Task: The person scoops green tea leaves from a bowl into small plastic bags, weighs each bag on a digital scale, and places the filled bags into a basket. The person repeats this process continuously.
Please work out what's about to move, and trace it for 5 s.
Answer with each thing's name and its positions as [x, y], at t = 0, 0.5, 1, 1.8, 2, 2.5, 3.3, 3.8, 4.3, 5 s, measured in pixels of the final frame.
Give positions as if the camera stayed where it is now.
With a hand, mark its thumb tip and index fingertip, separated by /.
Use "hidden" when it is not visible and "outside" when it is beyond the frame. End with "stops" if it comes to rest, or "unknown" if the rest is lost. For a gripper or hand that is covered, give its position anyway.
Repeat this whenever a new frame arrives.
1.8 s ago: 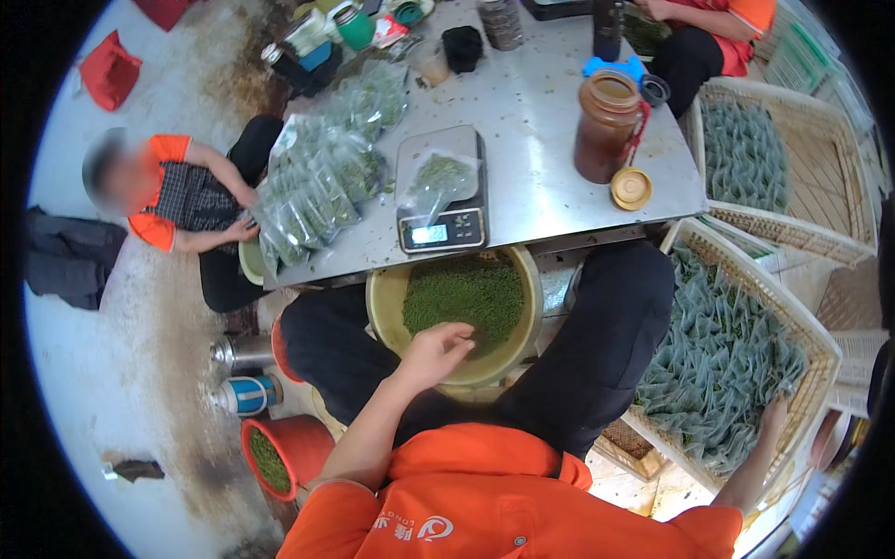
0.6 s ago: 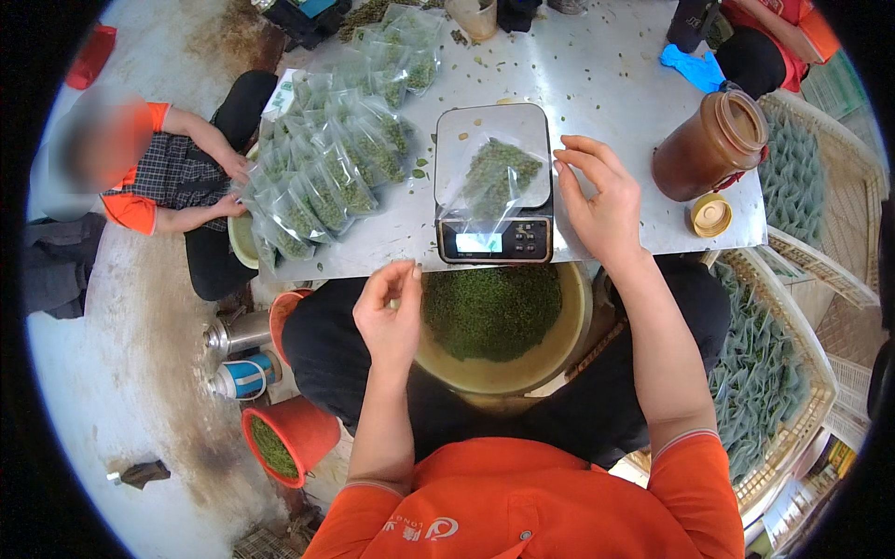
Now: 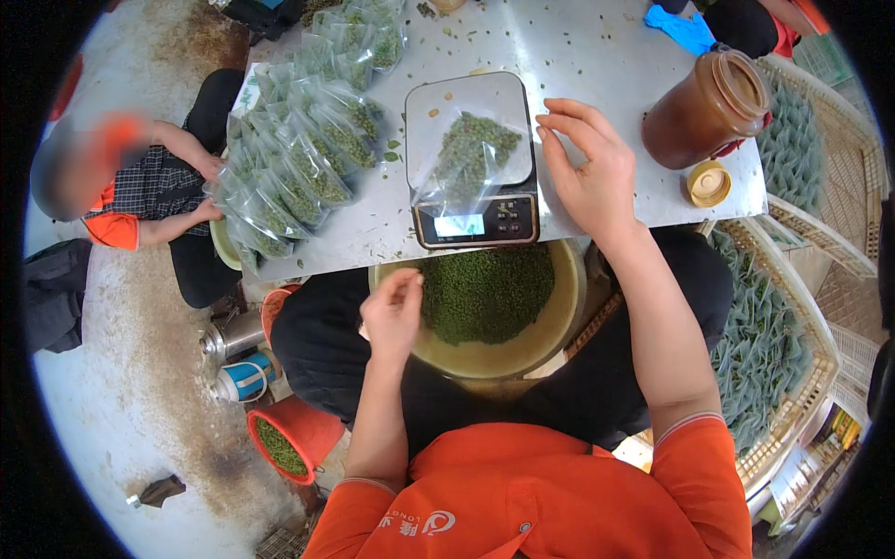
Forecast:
clear plastic bag of green leaves: [470, 155] [470, 155] [470, 155] [470, 155] [470, 155] [470, 155] [470, 155] [463, 159] [463, 208] [461, 200]
left hand: [417, 280]/[414, 273] [485, 277]/[476, 270] [457, 292]/[460, 293] [454, 302]/[448, 297] [428, 277]/[421, 275] [384, 264]/[381, 263] [401, 249]/[397, 249] [436, 241]/[439, 213] [448, 253]/[463, 215] [459, 250]/[472, 212]
right hand: [547, 135]/[546, 124] [551, 133]/[547, 123] [550, 135]/[544, 124] [550, 142]/[543, 129] [550, 142]/[543, 130] [548, 141]/[543, 130] [550, 144]/[545, 134] [505, 204]/[490, 184] [487, 218]/[472, 171] [496, 215]/[473, 190]

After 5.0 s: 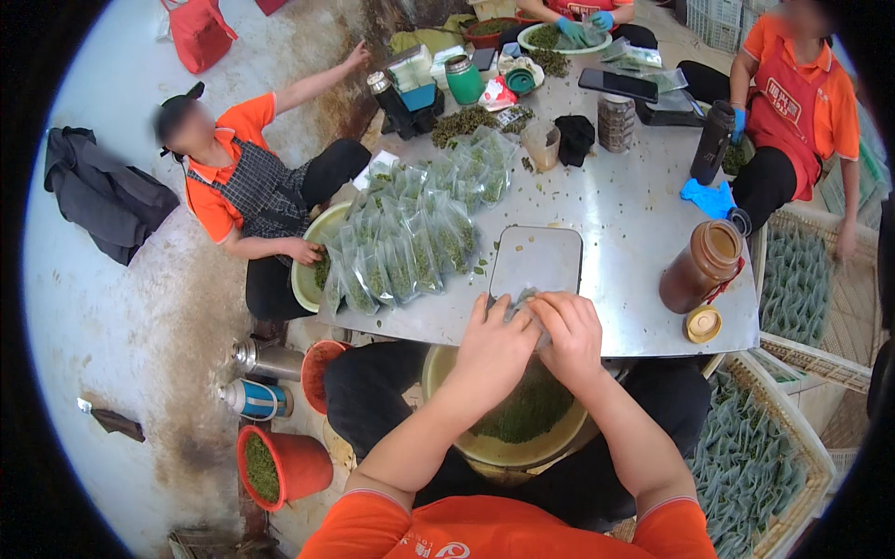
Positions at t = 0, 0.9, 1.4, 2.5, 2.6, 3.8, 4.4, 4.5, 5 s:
clear plastic bag of green leaves: [527, 310] [535, 323] [566, 377] hidden hidden hidden hidden hidden hidden
clear plastic bag of green leaves: hidden hidden [524, 263] [534, 284] stops
left hand: [516, 343]/[532, 320] [419, 269]/[423, 258] [499, 301]/[486, 264] [546, 440]/[548, 427] [524, 444]/[525, 430] [494, 361]/[489, 356] [492, 369]/[489, 359] [495, 351]/[491, 339] [502, 333]/[499, 313]
right hand: [547, 326]/[538, 303] [551, 335]/[546, 325] [570, 399]/[574, 391] unknown

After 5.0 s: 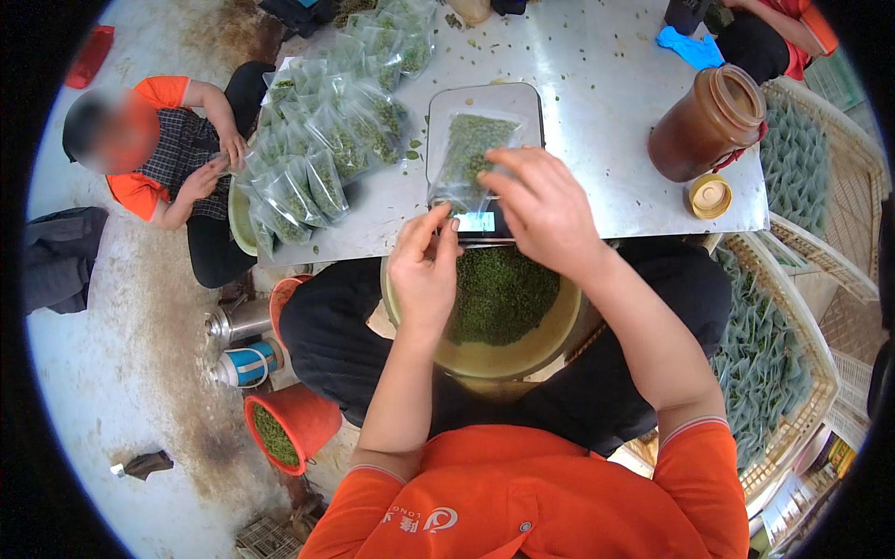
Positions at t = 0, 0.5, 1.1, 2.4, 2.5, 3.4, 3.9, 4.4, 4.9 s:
clear plastic bag of green leaves: [471, 157] [465, 205] [476, 200] [496, 330] [593, 338] hidden hidden hidden hidden
clear plastic bag of green leaves: hidden hidden hidden [398, 93] [455, 139] [475, 165] stops
left hand: [450, 229]/[441, 204] [453, 247]/[469, 209] [466, 240]/[481, 209] [368, 129]/[359, 98] [426, 184]/[411, 154] [504, 343]/[509, 320] [472, 201]/[463, 195] [442, 248]/[452, 244] [446, 306]/[455, 306]
right hand: [509, 198]/[499, 179] [503, 226]/[493, 195] [499, 209]/[489, 177] [521, 338]/[516, 333] [608, 350]/[612, 347] [747, 469]/[747, 469] [770, 405]/[777, 403] [622, 207]/[629, 196] [483, 300]/[478, 287]

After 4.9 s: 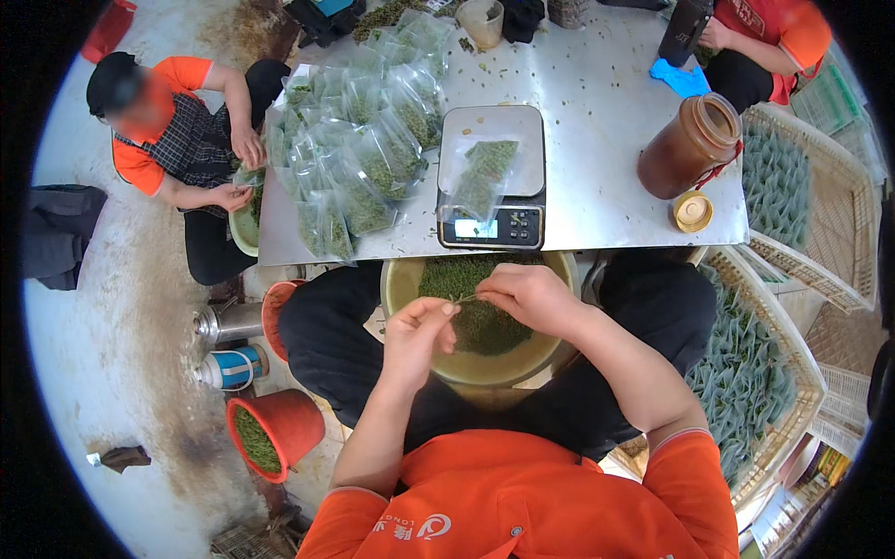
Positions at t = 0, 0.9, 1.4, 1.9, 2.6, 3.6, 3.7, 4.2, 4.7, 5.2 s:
clear plastic bag of green leaves: [484, 175] [484, 175] [484, 175] [484, 175] [484, 175] [484, 175] [484, 175] [484, 175] [477, 180] [471, 214]
left hand: [449, 306]/[456, 308] [448, 334]/[437, 305] [369, 310]/[369, 298] [457, 277]/[460, 260] [444, 242]/[443, 235] [475, 245]/[468, 243] [475, 248]/[468, 244] [468, 256]/[468, 254] [469, 247]/[472, 214] [462, 250]/[476, 215]
right hand: [484, 301]/[479, 290] [476, 316]/[476, 309] [485, 319]/[472, 304] [555, 198]/[558, 198] [532, 211]/[539, 210] [538, 195]/[545, 197] [537, 197]/[544, 198] [536, 198]/[542, 198] [496, 214]/[496, 204] [493, 222]/[484, 191]

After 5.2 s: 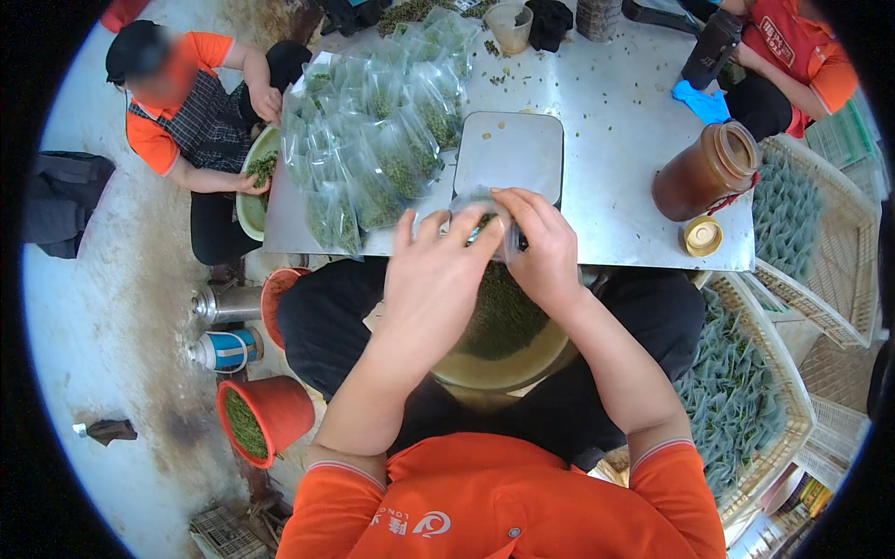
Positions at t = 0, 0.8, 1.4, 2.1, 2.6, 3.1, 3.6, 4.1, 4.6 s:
clear plastic bag of green leaves: [485, 221] [485, 224] [664, 335] [726, 489] hidden hidden hidden hidden hidden
small green sprig: hidden hidden hidden hidden hidden hidden [466, 231] [467, 307] [470, 318]
left hand: [474, 256]/[491, 222] [355, 202]/[361, 189] [422, 252]/[415, 222] [494, 333]/[499, 317] [507, 366]/[509, 349] [483, 252]/[477, 229] [460, 258]/[459, 246] [443, 306]/[450, 298] [455, 313]/[453, 308]
right hand: [506, 230]/[502, 198] [505, 237]/[498, 224] [666, 365]/[673, 365] [726, 495]/[722, 496] [716, 505]/[724, 497] [741, 373]/[751, 366] [565, 210]/[568, 211] [486, 313]/[471, 294] [485, 324]/[481, 312]

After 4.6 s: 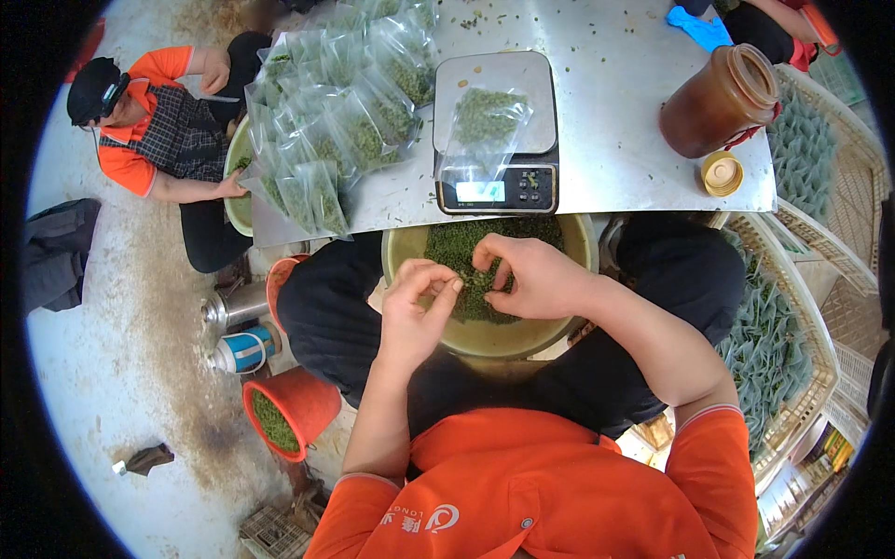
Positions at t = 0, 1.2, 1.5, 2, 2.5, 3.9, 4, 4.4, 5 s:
clear plastic bag of green leaves: [488, 126] [488, 126] [488, 126] [488, 126] [481, 179] [673, 285] [784, 309] [780, 409] hidden
left hand: [456, 284]/[452, 278] [465, 284]/[459, 288] [457, 205]/[451, 189] [475, 229]/[469, 200] [461, 230]/[482, 191] [423, 214]/[412, 172] [426, 225]/[418, 192] [487, 252]/[489, 228] [524, 311]/[526, 287]
right hand: [490, 292]/[484, 279] [513, 214]/[513, 204] [512, 214]/[511, 202] [526, 167]/[509, 153] [493, 194]/[485, 151] [682, 310]/[691, 314] [782, 333]/[786, 338] [778, 417]/[774, 415] [793, 357]/[808, 349]

